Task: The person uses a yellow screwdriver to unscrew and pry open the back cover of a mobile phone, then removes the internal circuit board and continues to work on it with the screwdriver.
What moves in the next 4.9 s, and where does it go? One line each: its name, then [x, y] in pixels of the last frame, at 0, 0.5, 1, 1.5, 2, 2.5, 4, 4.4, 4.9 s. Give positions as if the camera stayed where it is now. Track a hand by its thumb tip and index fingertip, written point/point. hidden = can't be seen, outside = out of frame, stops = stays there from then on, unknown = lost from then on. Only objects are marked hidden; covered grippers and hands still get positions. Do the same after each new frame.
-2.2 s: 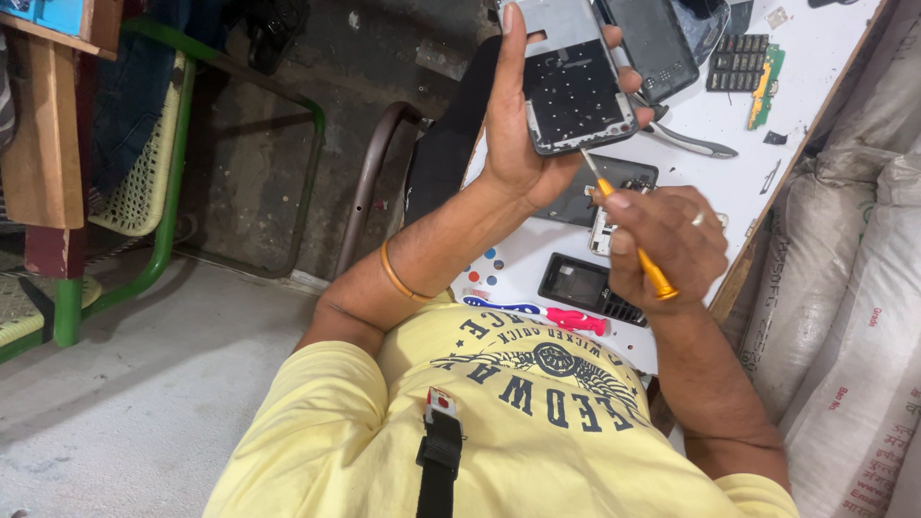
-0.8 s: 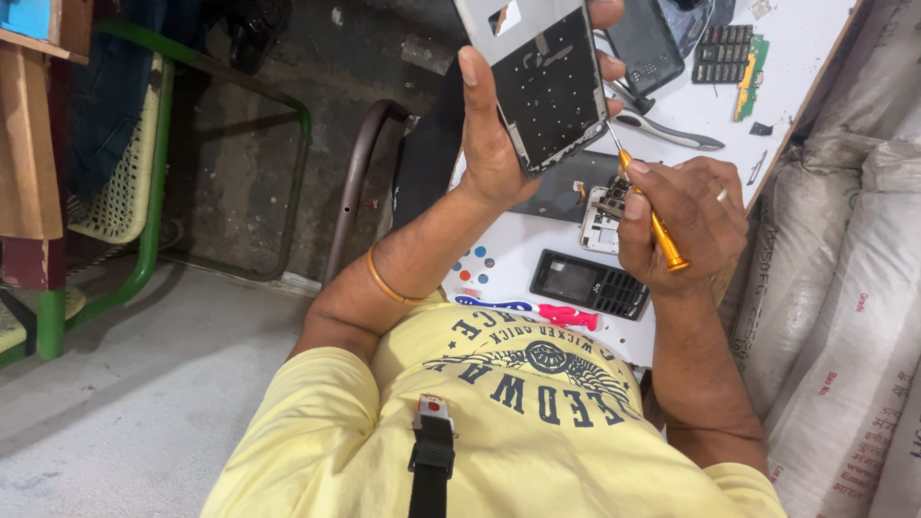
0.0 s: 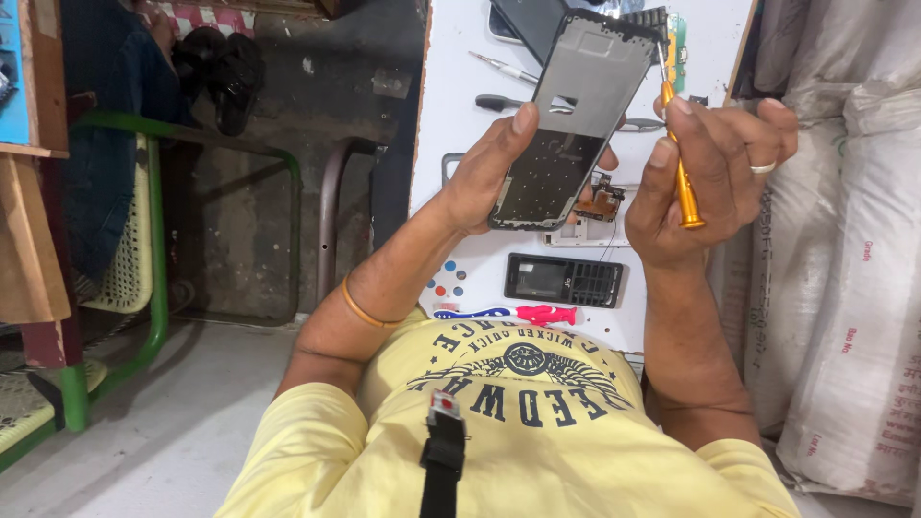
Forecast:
grey and black smartphone frame: [574, 124] [590, 135] [515, 71] [474, 71] [437, 67] [360, 117] [507, 134] [505, 139] [438, 109]
yellow screwdriver: [678, 151] [676, 156] [571, 219] [576, 212] [648, 180] [647, 182] [586, 170] [582, 201] [547, 228]
left hand: [524, 106]/[605, 134] [545, 126]/[609, 148] [456, 106]/[549, 63] [396, 86]/[513, 50] [401, 113]/[471, 31] [360, 155]/[362, 70] [448, 121]/[538, 122] [455, 140]/[533, 126] [376, 120]/[466, 86]
right hand: [662, 142]/[669, 105] [660, 153]/[667, 114] [543, 215]/[536, 196] [551, 196]/[543, 190] [645, 175]/[626, 150] [645, 172]/[631, 150] [567, 154]/[571, 130] [562, 170]/[558, 158] [527, 204]/[520, 201]

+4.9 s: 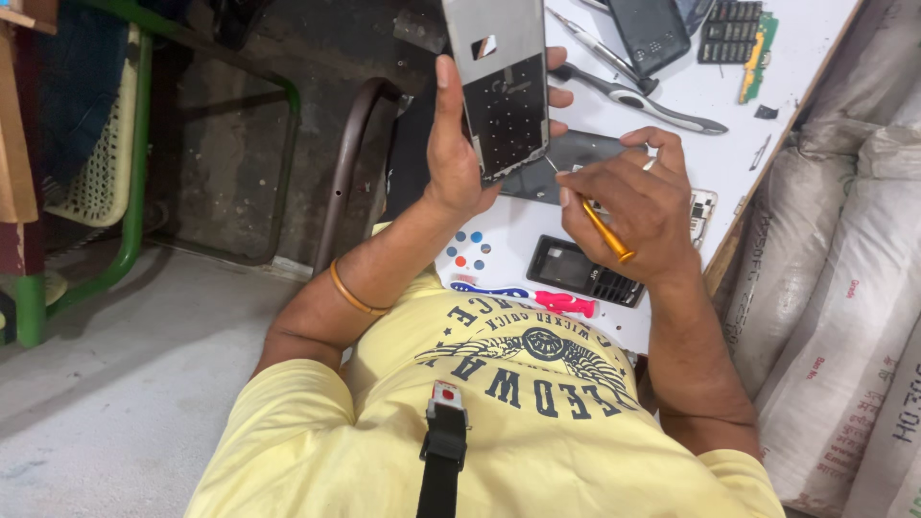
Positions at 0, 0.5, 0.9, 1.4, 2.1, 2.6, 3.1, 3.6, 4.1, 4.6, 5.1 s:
grey and black smartphone frame: [501, 68] [527, 73] [583, 136] [596, 152] [503, 67] [526, 83] [502, 60] [511, 63] [534, 71] [587, 130] [607, 151]
yellow screwdriver: [591, 216] [600, 202] [660, 173] [656, 174] [557, 233] [596, 209] [599, 199] [614, 194] [615, 188] [679, 157] [672, 162]
left hand: [434, 68]/[534, 47] [462, 66]/[568, 51] [533, 110]/[609, 133] [557, 123]/[611, 155] [437, 78]/[518, 30] [472, 113]/[539, 59] [437, 57]/[540, 39] [449, 59]/[544, 40] [473, 62]/[569, 52] [531, 102]/[610, 110] [565, 122]/[624, 146]
right hand: [574, 187]/[569, 184] [572, 187]/[584, 167] [640, 166]/[656, 137] [639, 166]/[656, 134] [539, 228]/[526, 210] [578, 211]/[570, 193] [582, 180]/[575, 170] [598, 179]/[594, 168] [601, 170]/[601, 161] [669, 132]/[671, 113] [653, 144]/[667, 120]

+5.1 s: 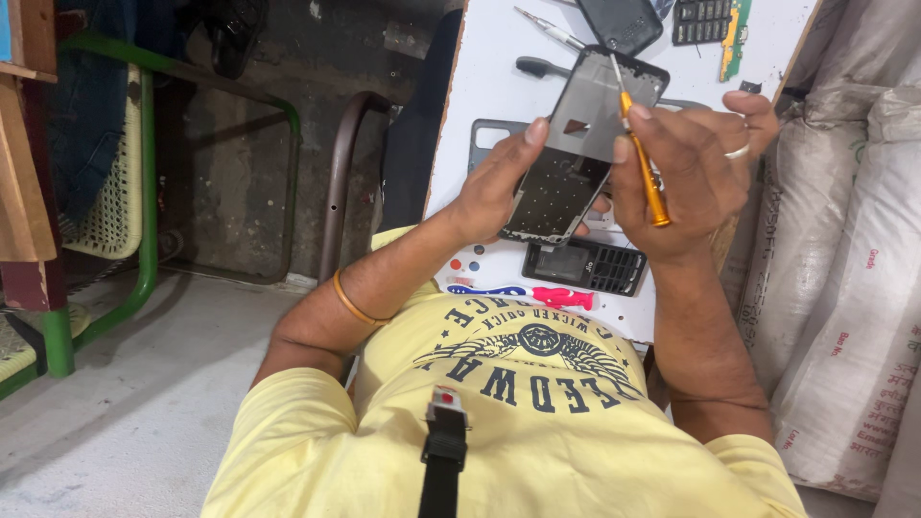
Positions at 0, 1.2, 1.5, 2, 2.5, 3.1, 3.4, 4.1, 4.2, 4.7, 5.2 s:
grey and black smartphone frame: [581, 147] [515, 96] [528, 105] [542, 118] [532, 107] [525, 96] [526, 89] [529, 96] [552, 115] [568, 88] [572, 88]
yellow screwdriver: [642, 152] [626, 160] [629, 138] [625, 129] [620, 131] [619, 131] [619, 125] [607, 144] [598, 163] [625, 133] [631, 130]
left hand: [534, 123]/[600, 140] [458, 87]/[536, 66] [480, 100]/[547, 77] [494, 109]/[563, 98] [484, 101]/[552, 84] [466, 76]/[560, 83] [464, 69]/[551, 61] [524, 119]/[526, 35] [551, 135]/[527, 40] [514, 93]/[544, 78] [519, 100]/[542, 106]
right hand: [623, 136]/[632, 113] [608, 142]/[603, 126] [607, 119]/[593, 95] [596, 120]/[595, 99] [586, 124]/[587, 101] [585, 123]/[588, 100] [583, 118]/[588, 97] [555, 160]/[574, 113] [548, 168]/[572, 127] [595, 115]/[600, 105] [604, 108]/[607, 99]

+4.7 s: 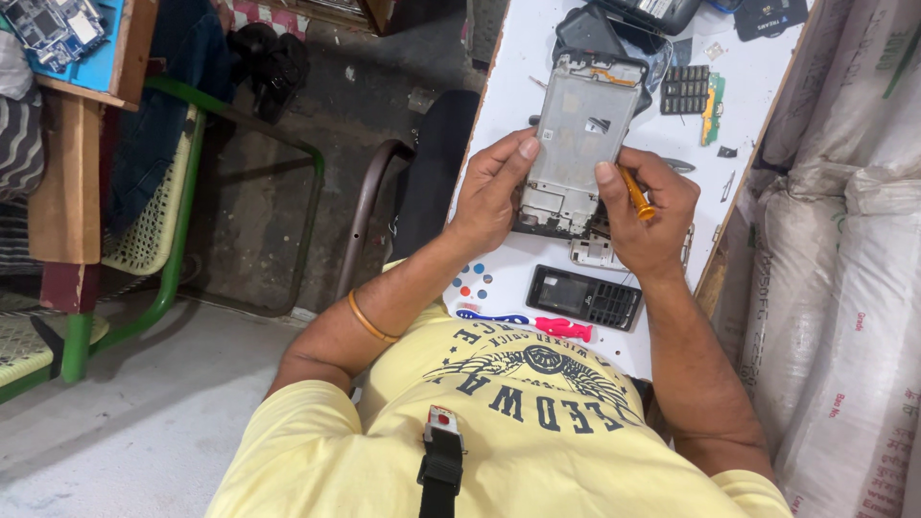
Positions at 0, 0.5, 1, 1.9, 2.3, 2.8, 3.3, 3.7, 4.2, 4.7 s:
grey and black smartphone frame: [578, 144] [583, 142] [583, 143] [579, 144] [578, 143] [579, 142] [579, 142] [576, 146] [524, 143] [608, 136]
yellow screwdriver: [629, 184] [634, 182] [635, 181] [641, 183] [641, 181] [640, 182] [640, 181] [637, 187] [733, 176] [673, 220]
phone circuit board with copper foil: [599, 220] [599, 220] [599, 220] [599, 220] [599, 220] [599, 220] [599, 220] [599, 220] [599, 220] [636, 220]
left hand: [530, 146]/[557, 135] [535, 152]/[555, 158] [534, 153]/[554, 156] [531, 151]/[551, 148] [528, 152]/[550, 144] [528, 153]/[553, 144] [526, 152]/[551, 144] [538, 152]/[545, 112] [520, 146]/[528, 91] [567, 122]/[579, 97]
right hand: [603, 167]/[606, 160] [610, 162]/[613, 155] [607, 163]/[614, 153] [623, 161]/[614, 158] [621, 161]/[614, 158] [619, 162]/[616, 156] [617, 162]/[615, 156] [611, 171]/[616, 169] [692, 175]/[699, 164] [629, 247]/[659, 211]

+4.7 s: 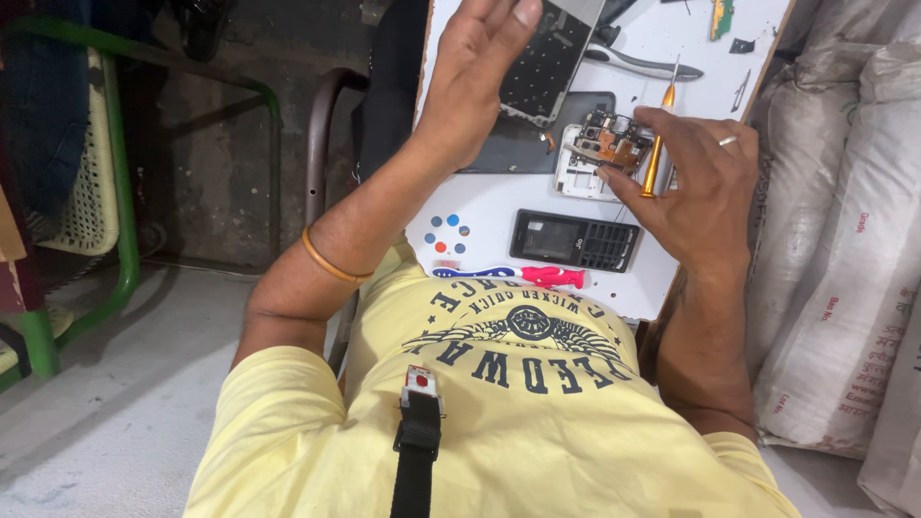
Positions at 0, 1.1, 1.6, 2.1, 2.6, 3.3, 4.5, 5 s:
grey and black smartphone frame: [558, 29] [531, 3] stops
yellow screwdriver: [661, 132] [598, 135] [625, 139] [631, 89] [627, 76] [632, 75] [626, 66] outside
phone circuit board with copper foil: [612, 141] [518, 126] [535, 131] [518, 72] [521, 94] [513, 109] [501, 100] [483, 63]
left hand: [525, 16]/outside [509, 125]/[525, 115] [532, 134]/[542, 113] [537, 100]/[528, 5] [553, 122]/[540, 28] [563, 133]/[551, 39] [559, 116]/[534, 14] [530, 94]/outside
right hand: [610, 169]/[644, 123] [568, 134]/[578, 103] [594, 112]/[580, 115] [597, 61]/[588, 56] [603, 60]/[596, 52] [617, 59]/[604, 65] [609, 55]/[607, 48] [604, 11]/outside

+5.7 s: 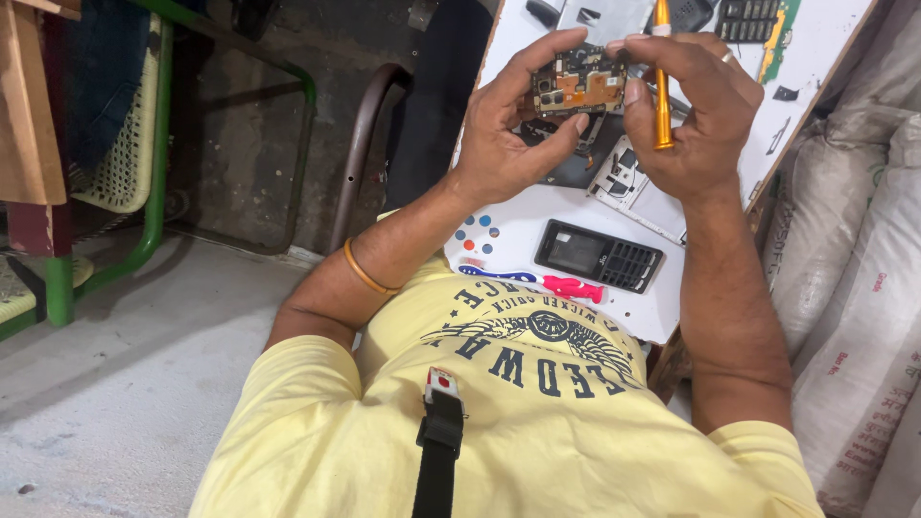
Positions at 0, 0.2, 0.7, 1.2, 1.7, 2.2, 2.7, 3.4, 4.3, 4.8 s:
yellow screwdriver: [662, 69] [658, 73] [668, 68] [669, 72] [673, 67] [679, 68] [671, 72] [693, 69] [681, 80] [671, 79]
phone circuit board with copper foil: [580, 82] [581, 83] [581, 83] [584, 82] [586, 80] [592, 80] [594, 83] [612, 68] [600, 69] [596, 71]
left hand: [580, 124]/[573, 45] [581, 125]/[571, 46] [581, 125]/[576, 45] [583, 123]/[573, 37] [585, 124]/[572, 39] [588, 125]/[579, 42] [591, 128]/[577, 39] [562, 92]/[581, 47] [573, 96]/[581, 77] [571, 95]/[578, 79]
right hand: [642, 83]/[635, 45] [640, 83]/[631, 56] [649, 74]/[646, 40] [642, 72]/[641, 44] [645, 74]/[644, 51] [654, 65]/[647, 42] [649, 67]/[644, 65] [664, 57]/[659, 61] [654, 68]/[645, 67] [644, 70]/[640, 78]

